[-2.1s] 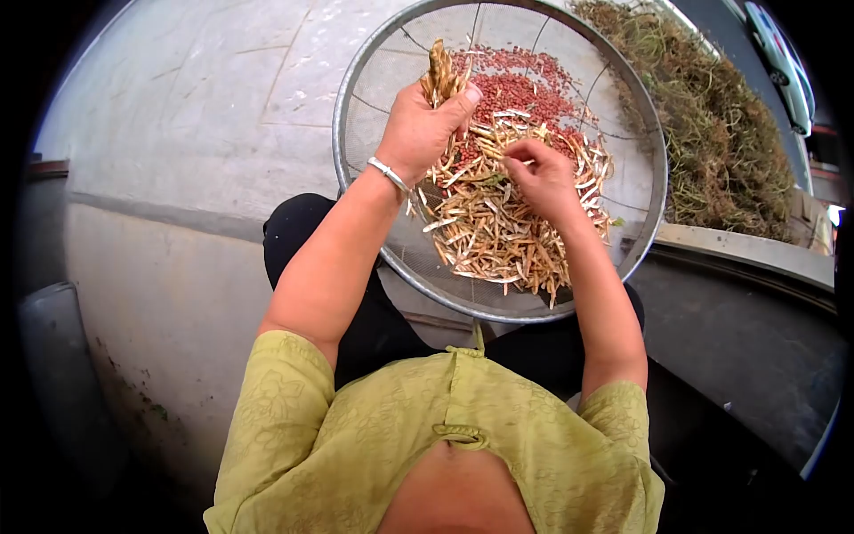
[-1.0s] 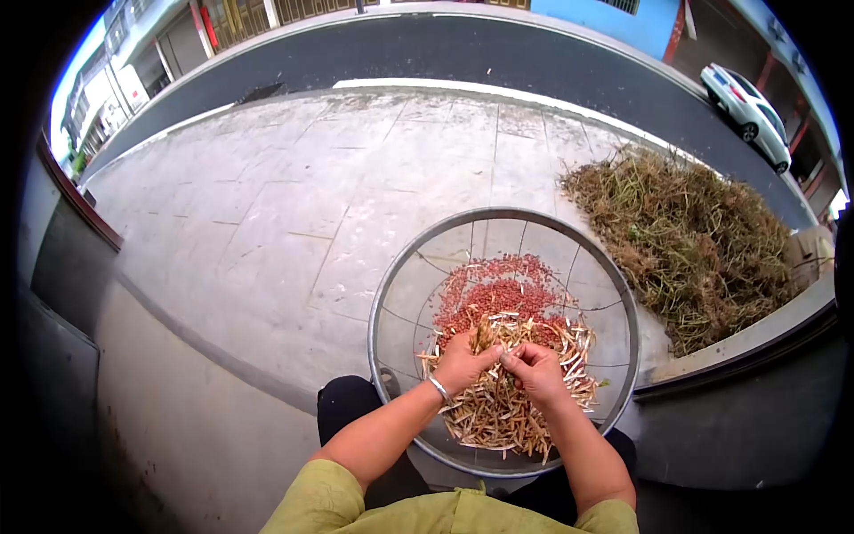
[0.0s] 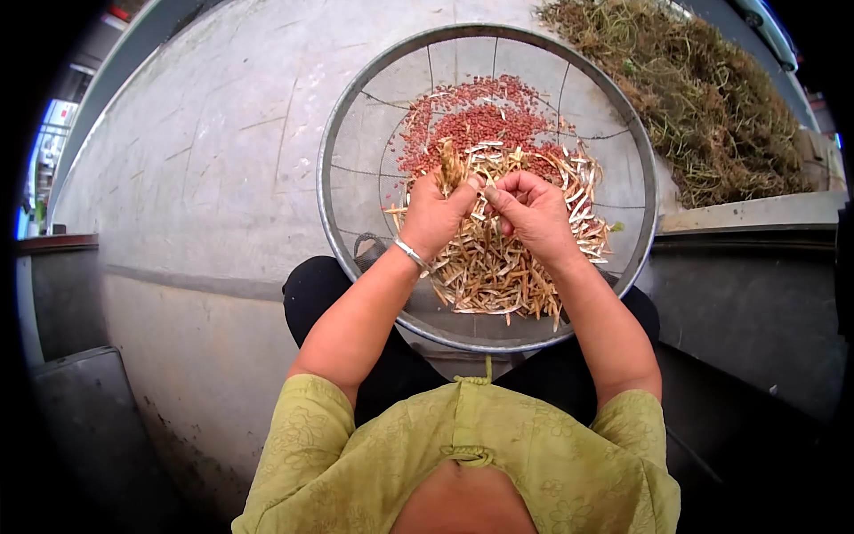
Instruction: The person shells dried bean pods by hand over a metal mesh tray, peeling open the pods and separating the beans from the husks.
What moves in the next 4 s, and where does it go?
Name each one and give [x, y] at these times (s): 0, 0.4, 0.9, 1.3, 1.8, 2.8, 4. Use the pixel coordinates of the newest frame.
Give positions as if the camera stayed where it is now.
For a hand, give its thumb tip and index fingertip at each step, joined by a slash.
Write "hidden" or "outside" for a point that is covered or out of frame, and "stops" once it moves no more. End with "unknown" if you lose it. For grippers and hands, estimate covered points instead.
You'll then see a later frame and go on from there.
bunch of dried bean husks: [450, 168] [434, 156] [392, 146] [405, 150] [481, 193] [478, 191] [418, 156]
left hand: [476, 182]/[473, 195] [464, 167]/[460, 175] [422, 144]/[430, 150] [437, 155]/[432, 174] [508, 217]/[504, 208] [499, 212]/[501, 216] [444, 155]/[448, 169]
right hand: [491, 190]/[493, 194] [498, 213]/[501, 210] [484, 275]/[469, 250] [506, 206]/[509, 181] [494, 196]/[493, 184] [508, 192]/[503, 188] [509, 256]/[514, 247]

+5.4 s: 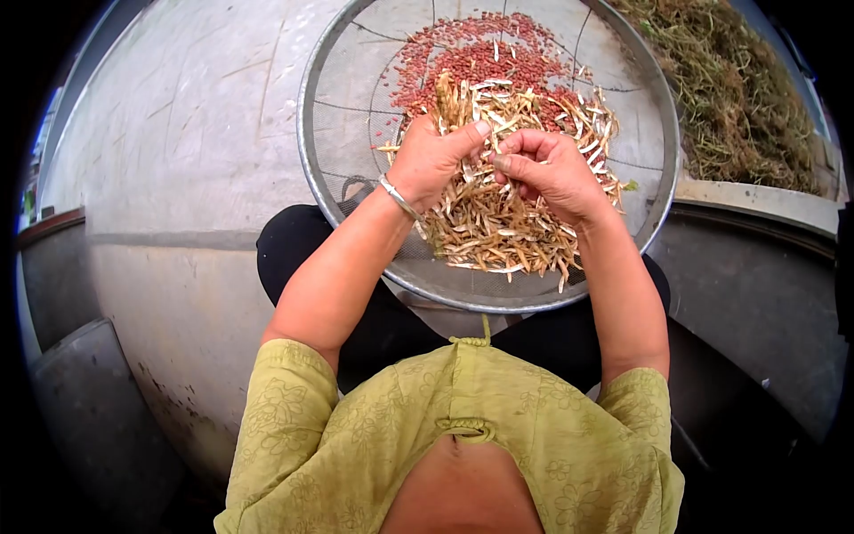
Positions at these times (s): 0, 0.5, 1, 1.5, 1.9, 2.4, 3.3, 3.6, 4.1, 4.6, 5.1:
bunch of dried bean husks: [454, 109] [465, 120] [459, 116] [444, 100] [445, 103] [414, 82] [459, 106] [403, 85] [414, 88] [480, 119] [390, 76]
left hand: [487, 126]/[482, 134] [497, 136]/[501, 137] [494, 134]/[493, 139] [476, 122]/[471, 124] [482, 120]/[488, 111] [444, 88]/[451, 105] [489, 122]/[484, 130] [438, 88]/[450, 98] [452, 96]/[458, 97] [506, 128]/[503, 129] [428, 79]/[430, 76]
right hand: [499, 157]/[497, 160] [506, 146]/[497, 152] [505, 168]/[500, 164] [511, 167]/[509, 167] [511, 149]/[511, 152] [507, 180]/[499, 166] [504, 143]/[501, 142] [542, 155]/[540, 148] [527, 148]/[529, 156] [502, 149]/[513, 152] [495, 153]/[495, 114]

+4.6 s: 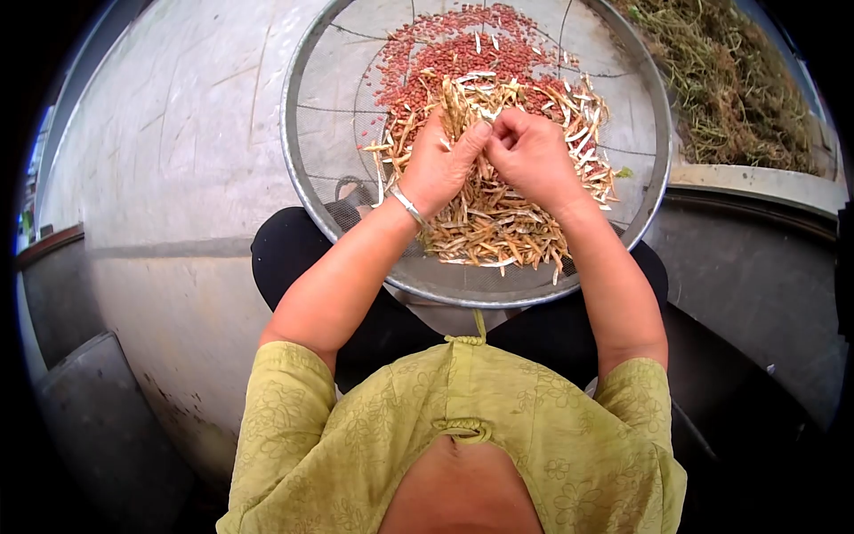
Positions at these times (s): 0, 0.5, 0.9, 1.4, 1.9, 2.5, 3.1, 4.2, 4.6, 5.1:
bunch of dried bean husks: [459, 112] [368, 74] [351, 75] [415, 91] [466, 117] [457, 119] [426, 106] [474, 97] [680, 183] [626, 309]
left hand: [486, 120]/[484, 121] [403, 76]/[406, 73] [382, 73]/[384, 73] [446, 104]/[454, 98] [492, 139]/[495, 134] [494, 132]/[498, 122] [458, 106]/[461, 106] [446, 95]/[520, 105] [500, 150]/[552, 111] [492, 134]/[509, 110]
right hand: [485, 141]/[497, 144] [479, 146]/[477, 106] [477, 201]/[473, 192] [522, 115]/[516, 115] [509, 103]/[499, 101] [493, 114]/[485, 113] [559, 84]/[531, 81] [484, 120]/[495, 95] [737, 161]/[712, 128] [648, 313]/[643, 302]

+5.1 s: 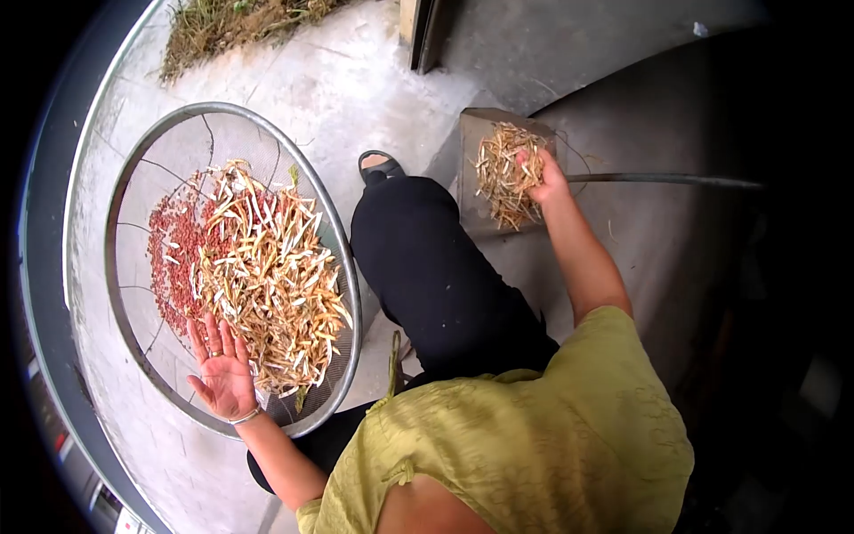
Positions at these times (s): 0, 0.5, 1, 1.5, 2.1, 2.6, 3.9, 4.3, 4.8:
left hand: [189, 379]/[192, 319] [190, 368]/[190, 319] [161, 428]/[146, 389] [161, 438]/[145, 408] [202, 368]/[193, 351] [206, 354]/[206, 345] [198, 362]/[205, 349] [205, 353]/[208, 353] [201, 352]/[205, 355]
right hand: [539, 144]/[523, 145] [555, 158]/[550, 158] [382, 81]/[370, 74] [283, 365]/[264, 373] [199, 348]/[197, 334] [191, 349]/[199, 345] [182, 341]/[188, 336] [187, 349]/[194, 344] [192, 351]/[195, 346]

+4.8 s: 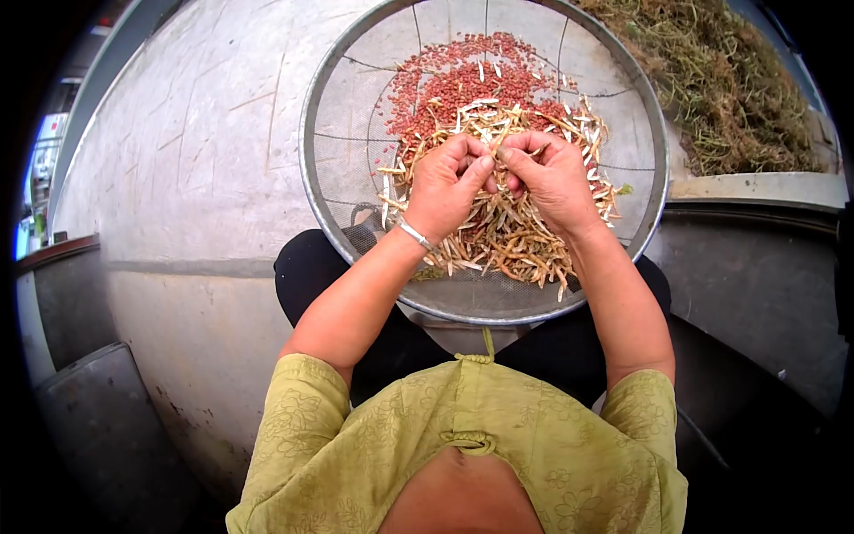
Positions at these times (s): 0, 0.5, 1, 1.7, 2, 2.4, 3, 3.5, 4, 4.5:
dried bean pod: [495, 156] [495, 159] [501, 155] [500, 157] [501, 147] [486, 145] [494, 149] [497, 152] [515, 141] [507, 156]
left hand: [491, 160]/[487, 164] [487, 161]/[485, 165] [483, 168]/[484, 164] [483, 176]/[483, 173] [489, 163]/[483, 164] [480, 153]/[479, 153] [478, 157]/[481, 154] [477, 162]/[484, 157] [489, 163]/[489, 164] [502, 170]/[495, 169]
right hand: [503, 151]/[501, 151] [499, 153]/[500, 155] [506, 161]/[507, 158] [508, 145]/[499, 138] [507, 147]/[498, 134] [494, 152]/[489, 132] [508, 144]/[499, 140] [516, 144]/[504, 139] [541, 124]/[530, 119] [522, 142]/[508, 125]

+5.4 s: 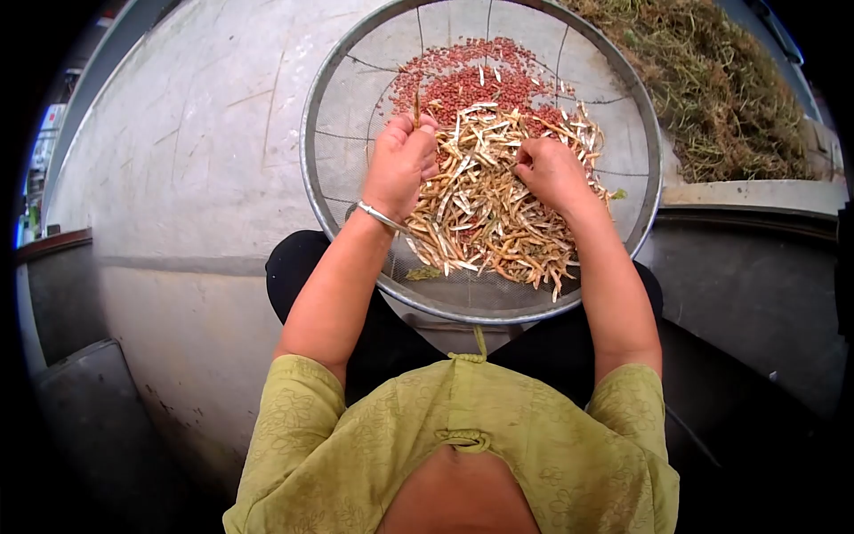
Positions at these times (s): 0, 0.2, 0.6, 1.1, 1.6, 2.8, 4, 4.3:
dried bean pod: [416, 109] [437, 125] [441, 124] [434, 134] [449, 140] [441, 131] [439, 122] [431, 126]
left hand: [429, 128]/[429, 125] [459, 139]/[460, 136] [481, 151]/[474, 148] [472, 154]/[464, 159] [479, 162]/[468, 165] [476, 141]/[472, 155] [472, 139]/[476, 140] [466, 133]/[467, 135]
right hand: [523, 166]/[528, 160] [506, 158]/[516, 159] [492, 157]/[494, 167] [480, 162]/[480, 170] [480, 172]/[486, 173] [483, 163]/[495, 172] [473, 165]/[482, 187] [470, 166]/[475, 188]

